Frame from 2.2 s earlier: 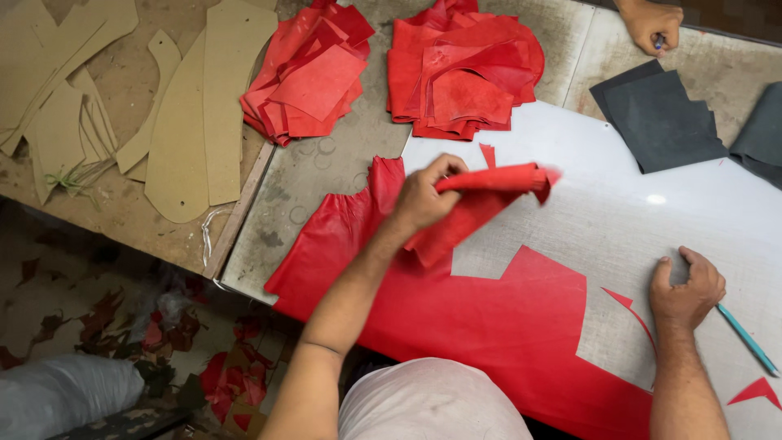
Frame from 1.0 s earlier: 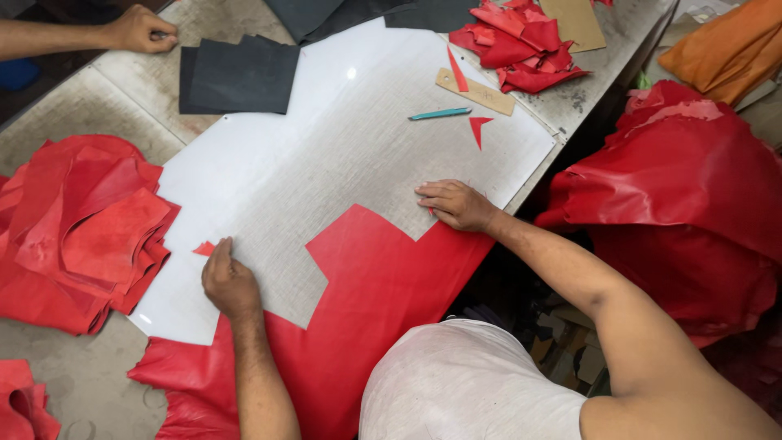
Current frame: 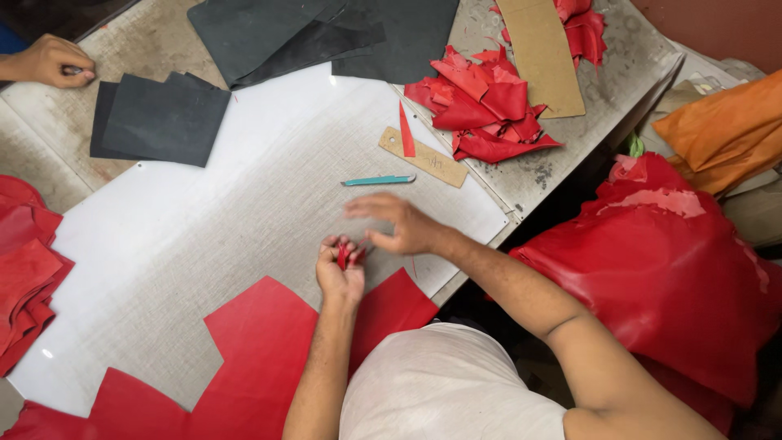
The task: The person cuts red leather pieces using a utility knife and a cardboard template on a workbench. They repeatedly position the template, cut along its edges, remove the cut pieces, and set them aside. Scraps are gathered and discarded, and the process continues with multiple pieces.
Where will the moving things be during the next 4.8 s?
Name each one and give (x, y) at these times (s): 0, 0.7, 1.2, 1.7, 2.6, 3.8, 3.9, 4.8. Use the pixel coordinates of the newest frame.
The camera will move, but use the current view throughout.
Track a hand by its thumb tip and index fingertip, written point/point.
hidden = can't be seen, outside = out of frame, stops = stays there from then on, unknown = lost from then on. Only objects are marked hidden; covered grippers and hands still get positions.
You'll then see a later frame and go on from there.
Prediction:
large notched red leather sheet: (244, 385) (244, 385) (244, 385) (244, 385) (244, 385) (244, 385) (244, 385) outside
bunch of red leather scraps: (479, 105) (479, 105) (464, 102) (417, 67) (240, 247) (195, 279) (188, 268) (196, 267)
left hand: (338, 252)/(331, 234) (281, 291)/(300, 303) outside outside (247, 284)/(203, 261) (231, 360)/(219, 349) (211, 360)/(185, 347) outside
right hand: (374, 226)/(352, 210) (381, 215)/(371, 200) (452, 141)/(469, 90) (424, 106)/(425, 82) (319, 303)/(304, 281) (198, 296)/(192, 300) (183, 270)/(181, 264) (247, 342)/(245, 336)

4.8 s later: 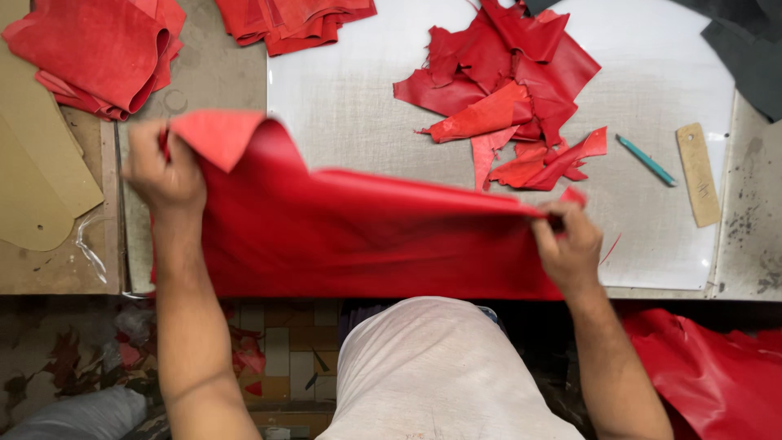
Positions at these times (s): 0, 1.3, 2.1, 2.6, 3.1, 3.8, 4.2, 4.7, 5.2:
large notched red leather sheet: (348, 226) (376, 226) (437, 282) outside hidden hidden hidden (62, 300) (62, 300)
teal utility knife: (645, 160) (645, 160) (645, 160) (645, 160) (645, 160) (645, 160) (635, 198) (560, 224) (559, 234)
hooked red leather offcut: (552, 165) (552, 165) (552, 165) (552, 165) (552, 165) (552, 165) (548, 213) (515, 279) (391, 254)
left hand: (183, 132)/(175, 135) (300, 365)/(299, 361) (349, 234)/(365, 218) outside unknown
right hand: (534, 213)/(542, 208) (527, 344)/(527, 334) (534, 391)/(545, 389) (317, 430)/(314, 414) (326, 364)/(326, 353) (587, 268)/(588, 253) (676, 223)/(676, 208) (546, 253)/(537, 244) (523, 250)/(522, 230)

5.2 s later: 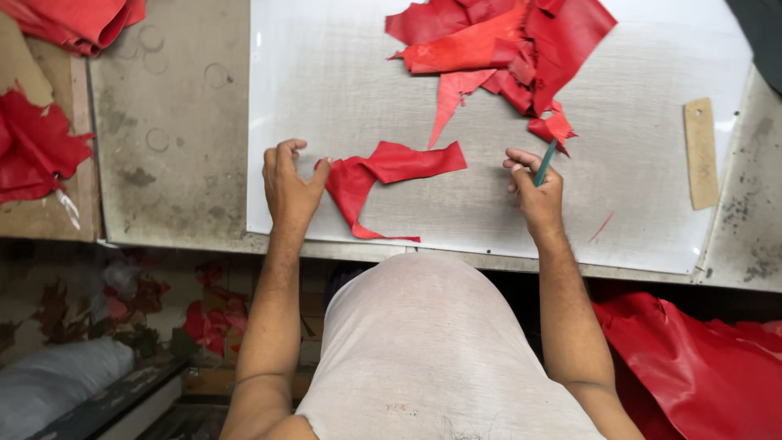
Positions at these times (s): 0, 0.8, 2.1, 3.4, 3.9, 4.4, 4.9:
teal utility knife: (545, 164) (437, 183) (518, 156) (587, 107) (576, 102) (454, 169) hidden
long ragged red leather strip: hidden hidden (477, 104) (440, 90) (429, 105) (343, 149) (343, 149)
left hand: (336, 172)/(310, 152) (352, 209)/(345, 196) (499, 125)/(493, 136) (377, 114)/(357, 108) (360, 149)/(343, 114) (291, 331)/(285, 320) (307, 386)/(304, 380)
right hand: (508, 165)/(508, 148) (417, 190)/(414, 180) (530, 134)/(500, 119) (553, 108)/(571, 92) (569, 111)/(584, 98) (445, 96)/(417, 47) (265, 342)/(264, 340)

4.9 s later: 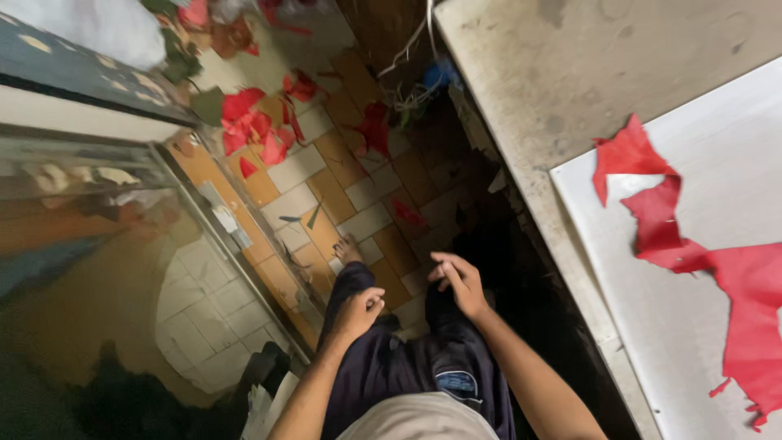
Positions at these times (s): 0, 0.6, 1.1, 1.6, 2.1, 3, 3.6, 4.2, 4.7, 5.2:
clear plastic bottle: hidden hidden (366, 191) (291, 249) (350, 158) hidden hidden hidden hidden hidden
left hand: (382, 307)/(380, 297) (338, 300)/(335, 288) (323, 293)/(318, 280) (318, 298)/(312, 282) (315, 295)/(307, 279) (326, 290)/(326, 279) (362, 361)/(363, 349) (300, 288)/(303, 280) (261, 169)/(266, 167) (299, 225)/(301, 223)
right hand: (445, 266)/(434, 256) (378, 156)/(399, 139) (355, 200)/(373, 180) (323, 277)/(312, 252) (337, 170)/(354, 150) (375, 197)/(386, 180) (539, 346)/(540, 331) (449, 262)/(447, 245) (394, 292)/(412, 282) (407, 345)/(423, 339)

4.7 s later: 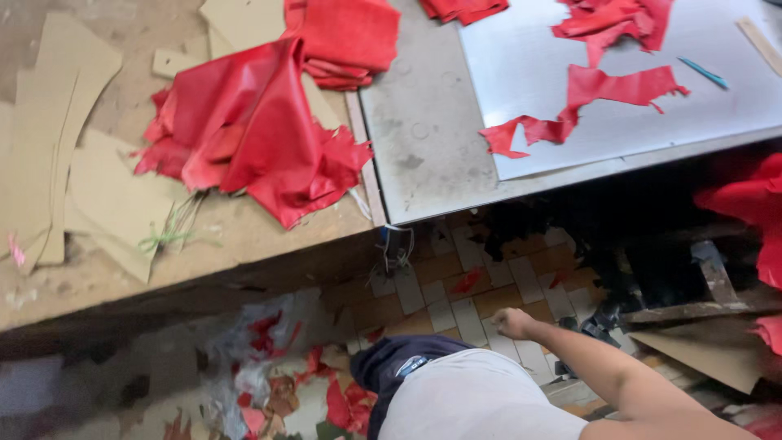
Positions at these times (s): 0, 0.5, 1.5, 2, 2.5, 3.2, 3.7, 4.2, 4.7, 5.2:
teal utility knife: (704, 73) (704, 73) outside outside outside (718, 14) hidden hidden hidden hidden
small cardboard template with hole: (761, 44) (761, 44) (761, 44) (744, 83) (684, 84) (625, 91) (624, 93) (616, 101) (602, 115) (611, 114)
long ragged red leather strip: (601, 88) (601, 88) (695, 67) (699, 37) (711, 27) outside stops
left hand: (388, 415)/(386, 413) (433, 394)/(431, 393) (602, 122)/(592, 120) (591, 120)/(587, 119) (586, 131)/(581, 124) (589, 129)/(583, 119) (580, 119)/(580, 117) (576, 124)/(577, 120) (615, 159)/(598, 139) (625, 145)/(605, 136)
right hand: (489, 330)/(483, 318) (525, 328)/(522, 317) (714, 117)/(714, 103) (745, 115)/(751, 107) (701, 106)/(702, 104) (628, 121)/(629, 111) (606, 128)/(593, 120) (654, 127)/(638, 120) (588, 120)/(575, 112) (664, 114)/(651, 105)

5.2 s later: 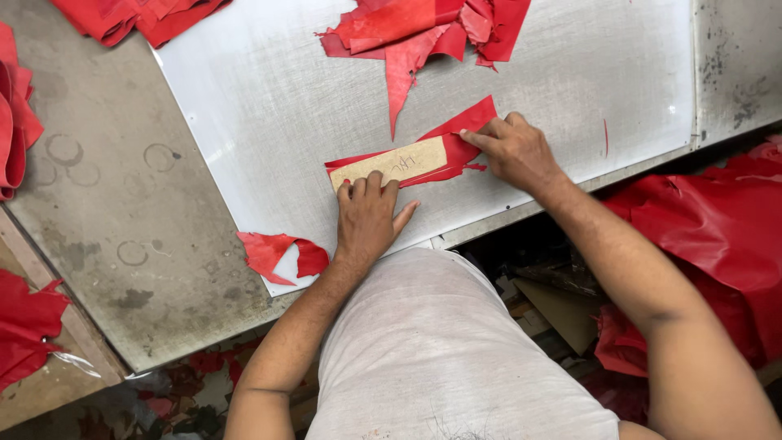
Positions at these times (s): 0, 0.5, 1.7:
small cardboard template with hole: (390, 166) (412, 177) (249, 78)
long ragged red leather strip: (455, 144) (455, 144) (393, 194)
left hand: (415, 211)/(395, 183) (442, 184)/(444, 153) (369, 188)/(392, 165)
right hand: (485, 149)/(462, 138) (475, 194)/(469, 174) (411, 124)/(407, 116)

